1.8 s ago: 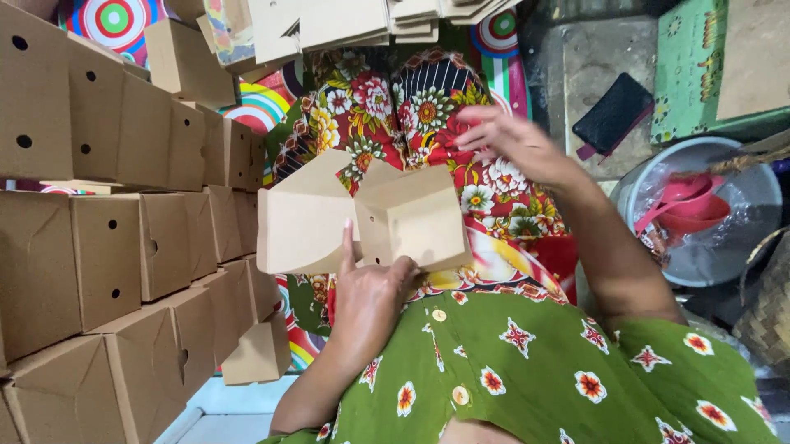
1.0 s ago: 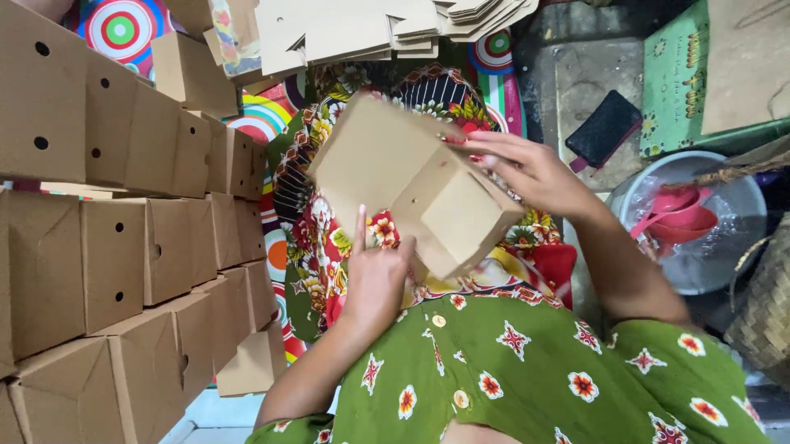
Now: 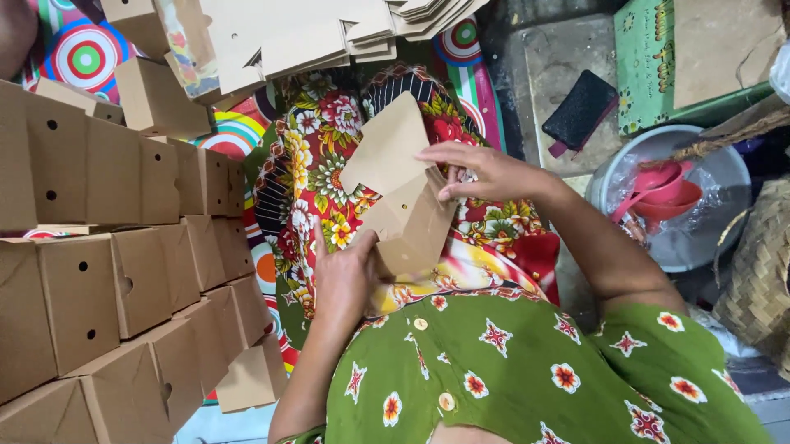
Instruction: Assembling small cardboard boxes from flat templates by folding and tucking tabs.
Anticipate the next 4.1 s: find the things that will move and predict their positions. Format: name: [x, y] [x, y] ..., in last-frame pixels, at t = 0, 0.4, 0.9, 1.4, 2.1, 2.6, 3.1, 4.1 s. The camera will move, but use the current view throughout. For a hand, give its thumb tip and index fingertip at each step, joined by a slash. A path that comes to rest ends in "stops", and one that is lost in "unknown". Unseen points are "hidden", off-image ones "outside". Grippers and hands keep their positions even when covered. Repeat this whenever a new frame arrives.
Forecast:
small brown cardboard box: [405, 207] [403, 209] [408, 212] [401, 214] [404, 212] [397, 231] [403, 235] [422, 224]
left hand: [371, 253]/[377, 251] [371, 249]/[378, 252] [371, 247]/[377, 248] [357, 253]/[346, 208] [372, 271]/[378, 232] [372, 269]/[379, 236] [379, 264]/[390, 245] [394, 260]/[404, 244]
right hand: [440, 200]/[419, 167] [426, 190]/[416, 168] [443, 235]/[424, 222] [420, 235]/[406, 226] [450, 185]/[431, 147] [435, 239]/[414, 193] [340, 203]/[332, 209] [421, 181]/[383, 169]

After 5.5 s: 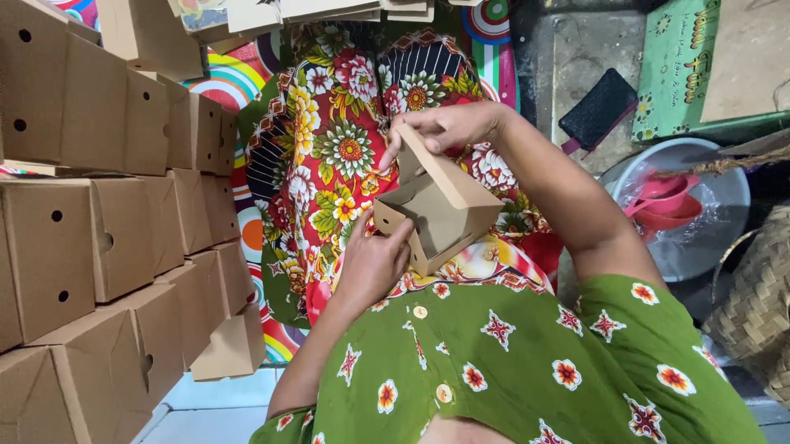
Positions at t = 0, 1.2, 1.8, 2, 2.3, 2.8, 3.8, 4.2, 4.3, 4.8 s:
left hand: [402, 246]/[409, 238] [401, 247]/[408, 246] [402, 240]/[408, 234] [399, 244]/[405, 244] [401, 245]/[405, 244] [403, 245]/[407, 238] [404, 242]/[407, 235] [404, 242]/[408, 230] [403, 241]/[407, 229] [409, 237]/[423, 221]
right hand: [424, 153]/[389, 151] [419, 182]/[393, 176] [479, 248]/[442, 223] [496, 214]/[495, 191] [513, 216]/[519, 194] [482, 218]/[490, 204] [494, 217]/[485, 205] [479, 238]/[450, 241] [481, 236]/[465, 231] [442, 196]/[400, 148]

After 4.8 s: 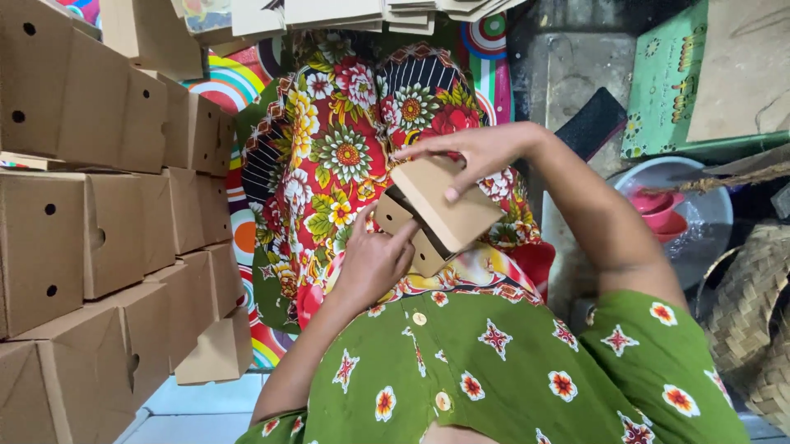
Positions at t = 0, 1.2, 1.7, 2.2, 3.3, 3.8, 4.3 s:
small brown cardboard box: [438, 212] [424, 189] [405, 196] [401, 213] [394, 201] [389, 196] [390, 192]
left hand: [405, 244]/[420, 228] [413, 241]/[379, 184] [402, 257]/[337, 179] [392, 272]/[390, 209] [390, 266]/[381, 208] [389, 263]/[374, 205] [392, 262]/[374, 205]
right hand: [440, 205]/[400, 157] [442, 220]/[418, 153] [431, 174]/[397, 155] [433, 213]/[395, 199] [424, 183]/[407, 194] [419, 201]/[396, 191] [430, 189]/[422, 169]

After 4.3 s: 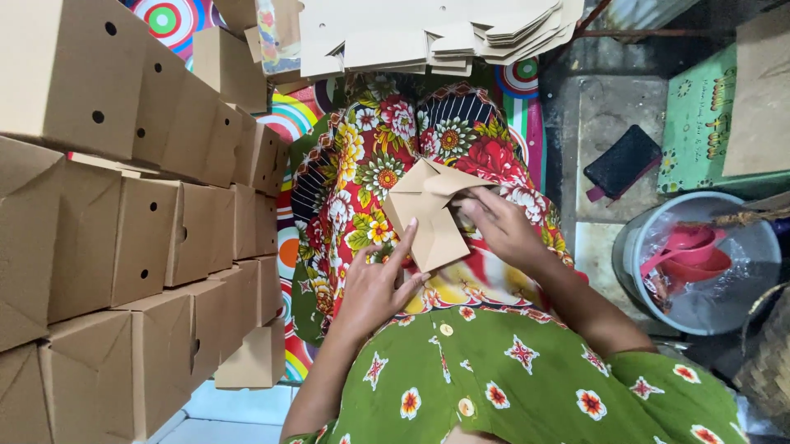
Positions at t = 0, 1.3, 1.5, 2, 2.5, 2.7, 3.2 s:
small brown cardboard box: [428, 215] [427, 218] [420, 218] [416, 217] stops
left hand: [427, 278]/[413, 225] [424, 278]/[405, 225] [423, 278]/[403, 225] [420, 279]/[401, 227] [419, 278]/[400, 227] stops
right hand: [466, 213]/[458, 195] [465, 222]/[451, 193] [459, 194]/[444, 171] [448, 211]/[437, 210] [457, 207]/[428, 207] [452, 209]/[426, 210] [457, 237]/[444, 234]

